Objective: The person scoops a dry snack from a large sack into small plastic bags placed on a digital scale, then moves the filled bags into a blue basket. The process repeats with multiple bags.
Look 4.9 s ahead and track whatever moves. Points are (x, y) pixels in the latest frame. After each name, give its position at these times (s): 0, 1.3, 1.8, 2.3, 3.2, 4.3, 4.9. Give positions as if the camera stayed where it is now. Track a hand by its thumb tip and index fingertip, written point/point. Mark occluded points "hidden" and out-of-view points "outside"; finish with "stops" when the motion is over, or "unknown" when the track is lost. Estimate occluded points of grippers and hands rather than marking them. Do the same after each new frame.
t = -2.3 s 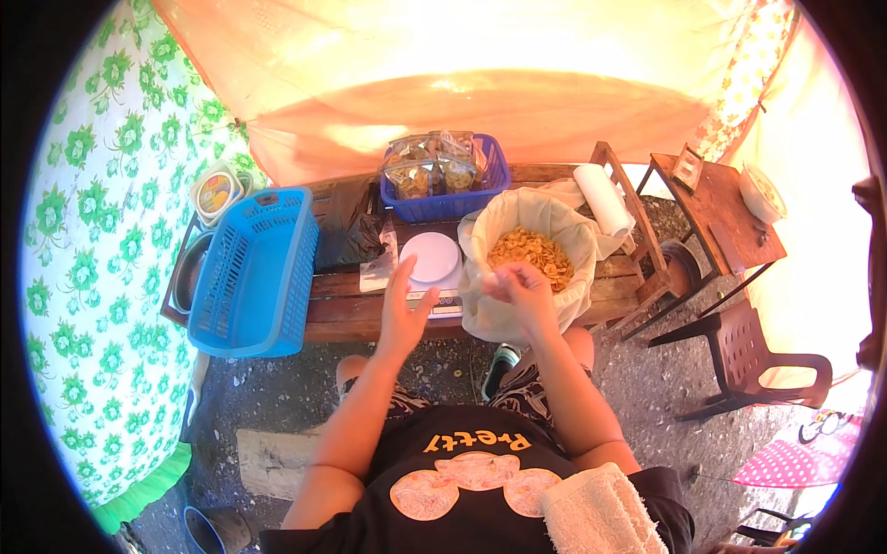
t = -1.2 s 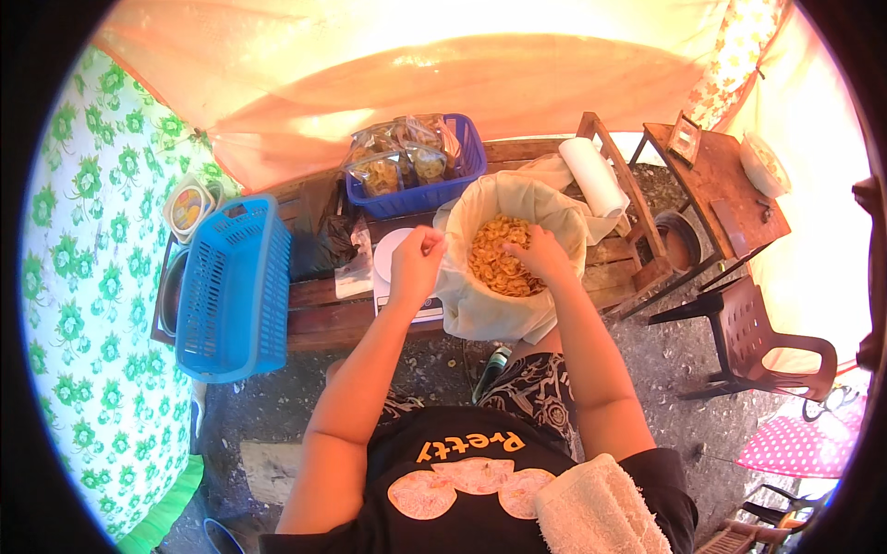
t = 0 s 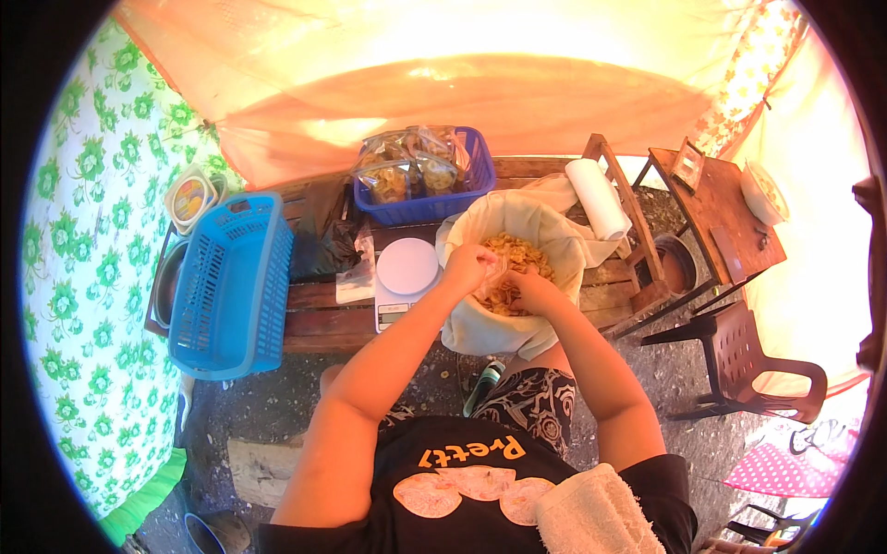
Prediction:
small clear plastic bag: (492, 274) (513, 261) (519, 252) (521, 253) (520, 256) (495, 234) (507, 251)
left hand: (486, 262)/(492, 259) (491, 264)/(495, 259) (507, 271)/(506, 253) (510, 262)/(512, 240) (509, 266)/(511, 245) (492, 233)/(498, 210) (490, 250)/(500, 231)
right hand: (516, 309)/(507, 279) (531, 265)/(531, 249) (522, 249)/(528, 234) (521, 259)/(525, 244) (533, 256)/(519, 245) (487, 304)/(481, 275) (527, 259)/(523, 247)

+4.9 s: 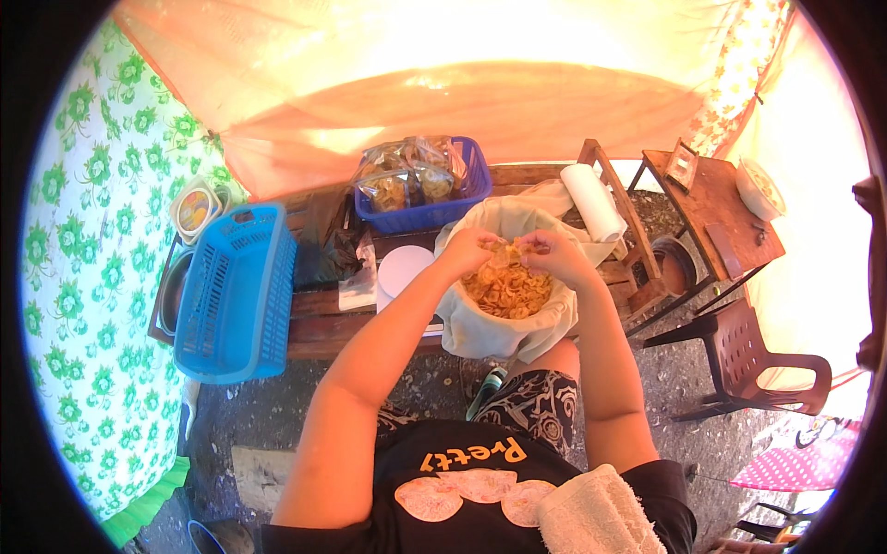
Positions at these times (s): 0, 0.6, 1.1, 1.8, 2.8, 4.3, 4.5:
small clear plastic bag: (504, 255) (504, 251) (492, 252) (489, 246) (483, 247) (467, 255) (426, 255)
left hand: (488, 254)/(497, 236) (493, 256)/(506, 238) (483, 247)/(495, 231) (470, 231)/(474, 217) (459, 254)/(467, 241) (405, 304)/(410, 295) (370, 312)/(369, 302)
right hand: (524, 261)/(520, 250) (506, 258)/(501, 241) (506, 270)/(495, 253) (512, 253)/(511, 250) (514, 218)/(510, 222) (468, 249)/(477, 250) (432, 247)/(439, 247)

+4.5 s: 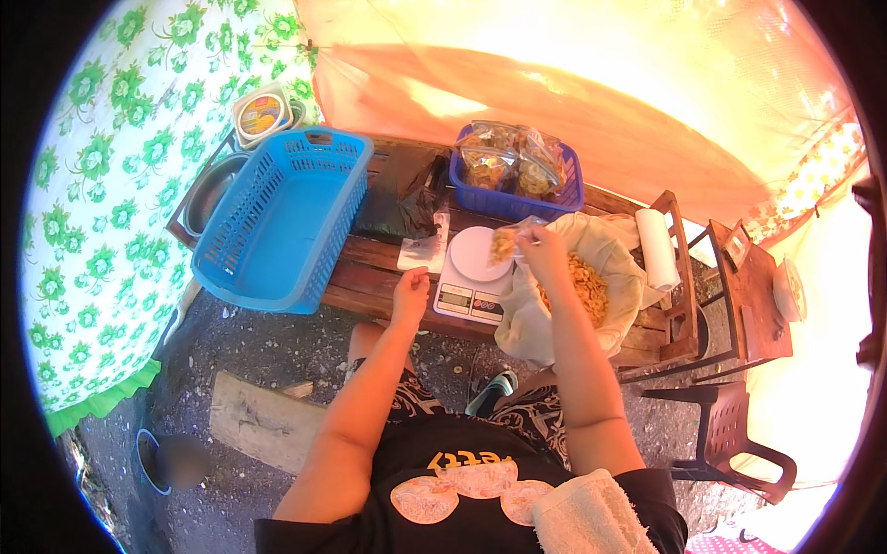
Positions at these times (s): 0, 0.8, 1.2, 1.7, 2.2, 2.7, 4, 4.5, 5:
small clear plastic bag: (506, 244) (476, 255) (476, 255) (480, 256) (480, 258) (479, 259) (480, 271) (441, 323) (455, 316)
left hand: (426, 279)/(427, 270) (436, 271)/(435, 258) (445, 259)/(444, 244) (462, 268)/(471, 248) (463, 270)/(472, 251) (461, 268)/(468, 250) (448, 247)/(454, 233) (431, 287)/(443, 285) (446, 294)/(462, 282)
right hand: (517, 238)/(521, 241) (519, 258)/(524, 259) (521, 264)/(517, 264) (491, 264)/(495, 258) (484, 267)/(491, 260) (538, 267)/(541, 262) (485, 265)/(492, 265) (459, 307)/(465, 297) (473, 313)/(481, 302)

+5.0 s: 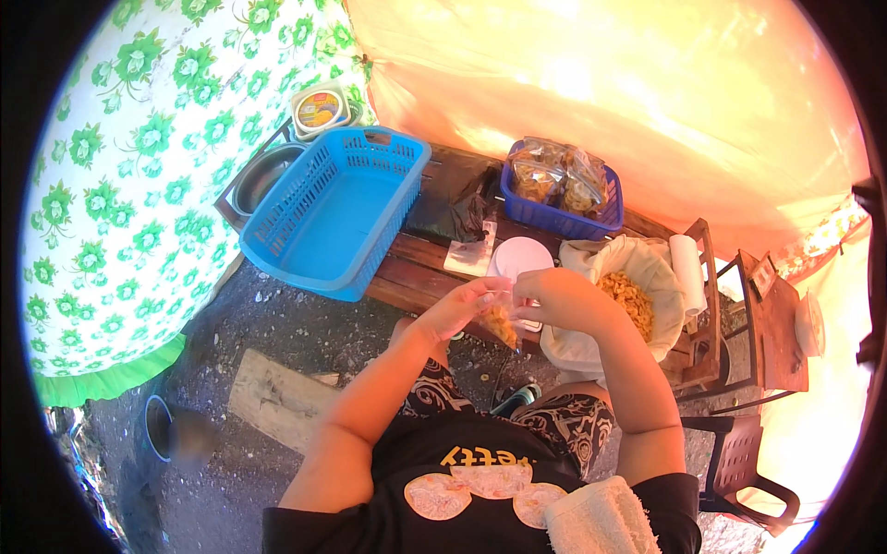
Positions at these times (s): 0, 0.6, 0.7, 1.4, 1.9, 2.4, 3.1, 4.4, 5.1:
small clear plastic bag: (500, 319) (515, 307) (514, 308) (459, 264) (452, 262) (440, 290) (447, 289) (297, 268) (299, 270)
left hand: (493, 298)/(507, 289) (505, 298)/(514, 285) (502, 288)/(511, 284) (442, 236)/(448, 238) (435, 247)/(440, 248) (419, 294)/(416, 288) (440, 310)/(448, 288) (297, 273)/(290, 264) (378, 276)/(362, 249)
right hand: (519, 316)/(527, 307) (534, 300)/(544, 292) (537, 297)/(549, 289) (471, 258)/(466, 262) (462, 257)/(460, 257) (455, 297)/(457, 293) (460, 306)/(451, 279) (490, 348)/(489, 331) (495, 348)/(493, 330)

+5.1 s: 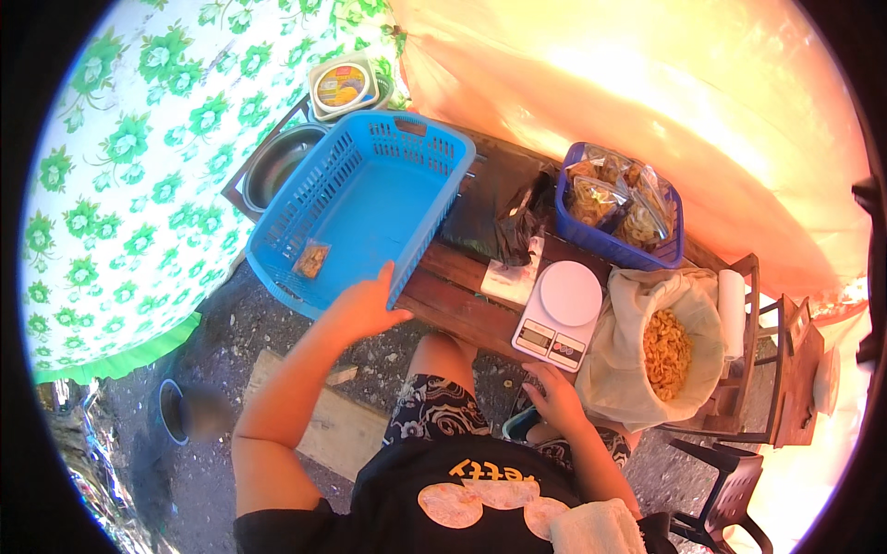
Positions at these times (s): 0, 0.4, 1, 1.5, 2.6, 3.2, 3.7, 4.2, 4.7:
light blue plastic basket: (363, 216) (373, 244) (379, 250) (350, 257) (350, 249) (353, 241) (359, 242) (360, 240) (367, 241)
black plastic bag: (502, 211) (502, 211) (502, 211) (502, 211) (508, 207) (504, 187) (511, 179) (511, 182) (514, 190)
left hand: (402, 298)/(385, 262) (402, 335)/(392, 291) (409, 307)/(403, 268) (361, 316)/(360, 305) (380, 320)/(377, 305) (380, 326)/(377, 300) (378, 335)/(373, 315) (378, 329)/(372, 305) (421, 311)/(415, 276)
right hand: (526, 388)/(527, 368) (526, 404)/(527, 385) (558, 424)/(555, 410) (530, 407)/(524, 394) (502, 253)/(521, 224) (480, 229)/(500, 197) (491, 207)/(518, 188) (503, 213)/(501, 214) (547, 280)/(551, 268)

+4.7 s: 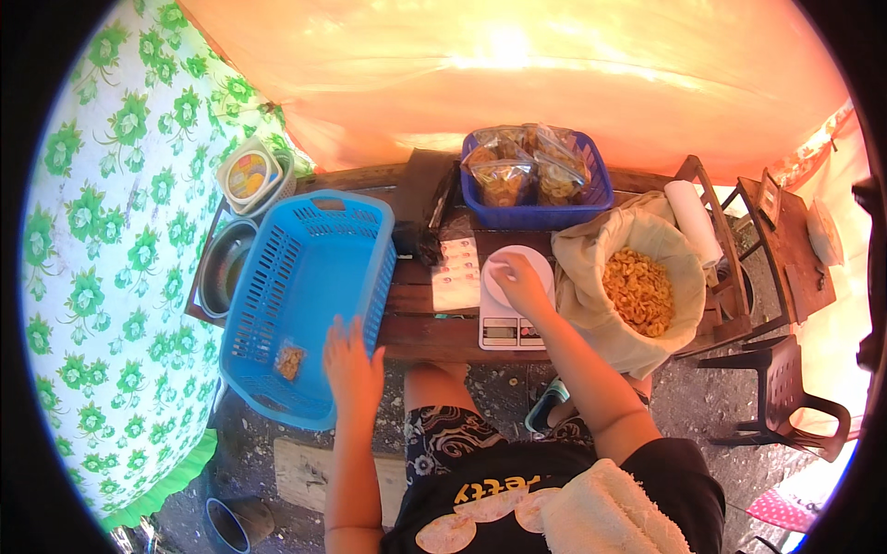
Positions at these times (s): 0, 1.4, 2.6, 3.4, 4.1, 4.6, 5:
small clear plastic bag: hidden (542, 375) (466, 391) (519, 380) (573, 303) (589, 299) (581, 293)
left hand: (383, 352)/(362, 322) (503, 370)/(517, 372) (478, 403)/(476, 400) (516, 390)/(512, 383) (574, 310)/(572, 303) (588, 300)/(584, 293) (582, 293)/(574, 286)
right hand: (490, 274)/(490, 261) (562, 374)/(558, 371) (466, 407)/(470, 400) (529, 392)/(536, 368) (618, 270)/(627, 247) (617, 325)/(608, 287) (630, 315)/(622, 296)

